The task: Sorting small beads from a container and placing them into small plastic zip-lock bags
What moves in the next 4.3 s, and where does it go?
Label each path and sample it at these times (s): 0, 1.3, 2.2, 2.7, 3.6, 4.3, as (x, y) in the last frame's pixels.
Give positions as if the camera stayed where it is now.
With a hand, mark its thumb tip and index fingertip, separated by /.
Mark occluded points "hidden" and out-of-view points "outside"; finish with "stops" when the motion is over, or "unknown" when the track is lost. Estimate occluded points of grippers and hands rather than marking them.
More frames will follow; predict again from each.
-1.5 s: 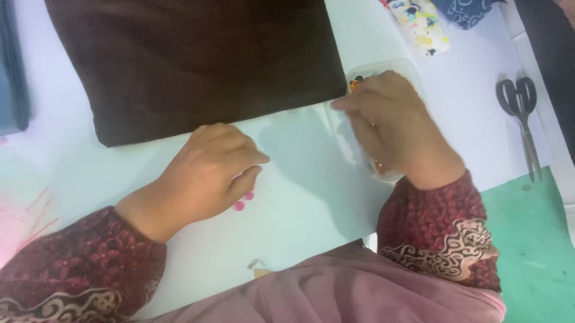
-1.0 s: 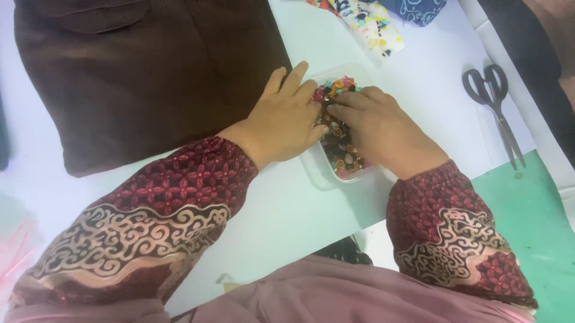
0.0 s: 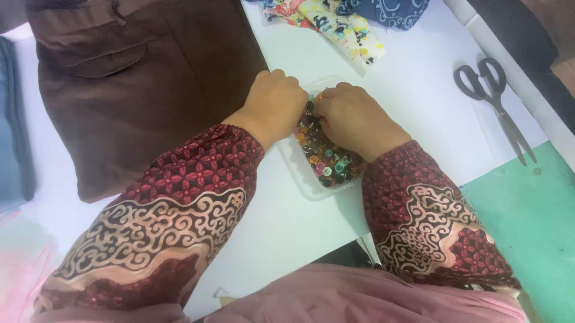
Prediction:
bunch of pink beads: (215, 226) (215, 226) (215, 226) (215, 226) (206, 223) (195, 221)
left hand: (289, 110)/(289, 110) (155, 214)/(157, 216) (153, 200)/(156, 206) (155, 221)/(162, 207) (160, 213)/(162, 207) (154, 216)/(156, 207)
right hand: (324, 120)/(320, 114) (174, 192)/(167, 197) (198, 196)/(179, 198) (197, 216)/(180, 202) (186, 208)/(178, 207) (180, 201)/(174, 207)

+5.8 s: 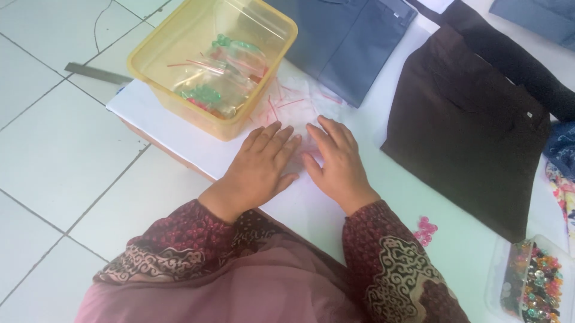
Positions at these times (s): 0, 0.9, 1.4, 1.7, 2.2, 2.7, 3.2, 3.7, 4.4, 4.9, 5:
small clear zip-lock bag: hidden (474, 159) (464, 178) (463, 184) (470, 184) (467, 181) (463, 182) (471, 176) (458, 173) (457, 198) (455, 199)
left hand: (297, 175)/(297, 138) (451, 155)/(455, 152) (457, 167)/(456, 174) (460, 178)/(452, 182) (459, 179)/(459, 180) (455, 176)/(452, 181) (470, 186)/(454, 184) (468, 167)/(475, 153) (440, 158)/(453, 143) (439, 199)/(470, 182) (440, 198)/(466, 184)
right hand: (307, 153)/(309, 126) (505, 175)/(501, 171) (467, 185)/(486, 173) (457, 189)/(468, 191) (484, 191)/(496, 186) (477, 192)/(473, 190) (464, 190)/(462, 187) (471, 192)/(476, 184) (473, 192)/(478, 188) (446, 191)/(454, 188) (448, 190)/(453, 189)

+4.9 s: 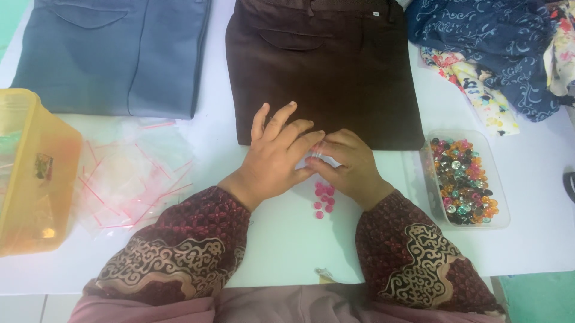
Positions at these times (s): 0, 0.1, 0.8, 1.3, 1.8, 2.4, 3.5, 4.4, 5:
small clear zip-lock bag: (322, 156) (320, 157) (283, 165) (291, 172) (298, 181) (277, 158) (296, 181) (287, 170) (290, 177)
left hand: (314, 163)/(320, 135) (313, 161)/(318, 138) (292, 178)/(288, 146) (298, 190)/(297, 155) (308, 201)/(308, 164) (294, 177)/(283, 135) (309, 203)/(307, 160) (297, 188)/(295, 148) (305, 200)/(302, 158)
right hand: (307, 156)/(309, 149) (309, 154)/(309, 151) (328, 192)/(334, 187) (331, 177)/(327, 174) (312, 183)/(312, 178) (320, 190)/(325, 193) (315, 186)/(313, 180) (320, 175)/(314, 169) (323, 179)/(322, 163)

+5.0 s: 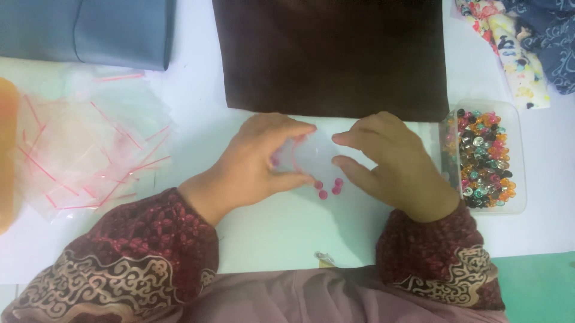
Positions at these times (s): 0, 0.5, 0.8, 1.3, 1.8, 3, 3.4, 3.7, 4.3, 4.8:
small clear zip-lock bag: (296, 154) (278, 136) (282, 145) (301, 170) (251, 102) (300, 113) (337, 122) (335, 130) (340, 133) (378, 107)
bunch of pink beads: (329, 188) (272, 144) (270, 150) (304, 176) (244, 116) (300, 134) (293, 143) (280, 151) (297, 160) (330, 133)
left hand: (313, 183)/(312, 132) (303, 160)/(290, 108) (306, 171)/(299, 119) (319, 197)/(316, 149) (271, 124)/(256, 74) (317, 148)/(315, 86) (352, 187)/(382, 97) (356, 188)/(390, 104) (343, 188)/(394, 102) (350, 110)/(395, 63)
right hand: (335, 158)/(338, 139) (341, 194)/(340, 191) (338, 182)/(349, 190) (318, 186)/(321, 178) (318, 195)/(321, 180) (337, 167)/(331, 170) (465, 101)/(481, 125) (419, 103)/(418, 125) (437, 116)/(409, 140) (434, 101)/(440, 122)

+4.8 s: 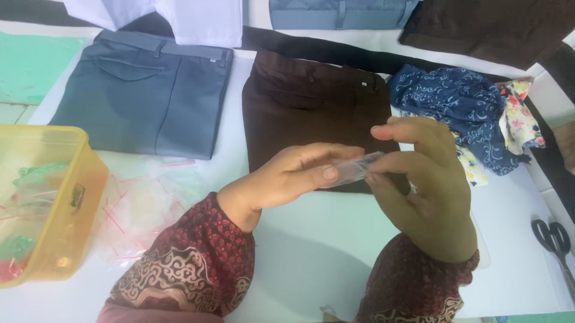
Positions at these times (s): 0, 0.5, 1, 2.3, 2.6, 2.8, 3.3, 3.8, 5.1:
small clear zip-lock bag: (350, 170) (356, 143) (351, 128) (343, 131) (349, 132) (346, 134) (330, 162) (336, 141) (326, 158)
bunch of pink beads: (329, 174) (336, 168) (333, 155) (332, 158) (336, 163) (329, 165) (322, 172) (322, 171) (310, 179)
left hand: (337, 170)/(358, 151) (336, 167)/(339, 153) (332, 156)/(332, 136) (331, 153)/(333, 147) (334, 157)/(335, 143) (324, 143)/(326, 138) (317, 144)/(322, 138) (317, 150)/(320, 133) (315, 143)/(321, 138)
right hand: (373, 165)/(374, 172) (391, 156)/(418, 131) (335, 162)/(349, 125) (341, 157)/(355, 121) (342, 153)/(355, 124) (342, 155)/(354, 127) (345, 153)/(342, 154) (342, 151)/(344, 158) (356, 147)/(355, 145)

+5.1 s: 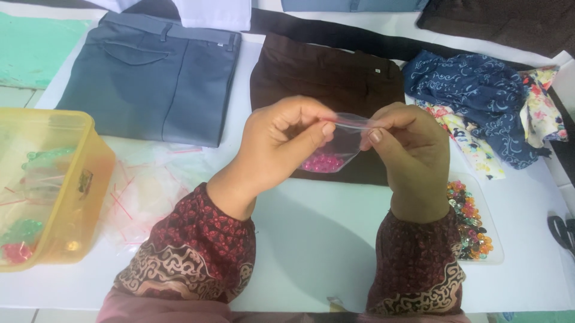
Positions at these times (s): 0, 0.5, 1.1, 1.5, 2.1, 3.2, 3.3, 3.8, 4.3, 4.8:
small clear zip-lock bag: (340, 141) (342, 142) (349, 141) (341, 115) (346, 101) (293, 176) (294, 171) (294, 177) (296, 172) (292, 171)
bunch of pink beads: (323, 162) (325, 157) (343, 160) (335, 143) (346, 133) (293, 198) (293, 194) (295, 197) (295, 195) (292, 194)
left hand: (329, 125)/(336, 120) (327, 123)/(327, 131) (340, 145)/(340, 151) (330, 125)/(328, 129) (338, 143)/(335, 110) (295, 199)/(294, 182) (290, 195)/(289, 178) (288, 197)/(292, 180) (292, 197)/(291, 170) (289, 194)/(290, 173)
right hand: (372, 130)/(371, 128) (369, 132)/(372, 141) (383, 121)/(386, 128) (338, 146)/(350, 105) (342, 141)/(360, 101) (297, 192)/(298, 171) (296, 192)/(300, 165) (300, 193)/(303, 171) (296, 199)/(303, 169) (294, 198)/(303, 164)

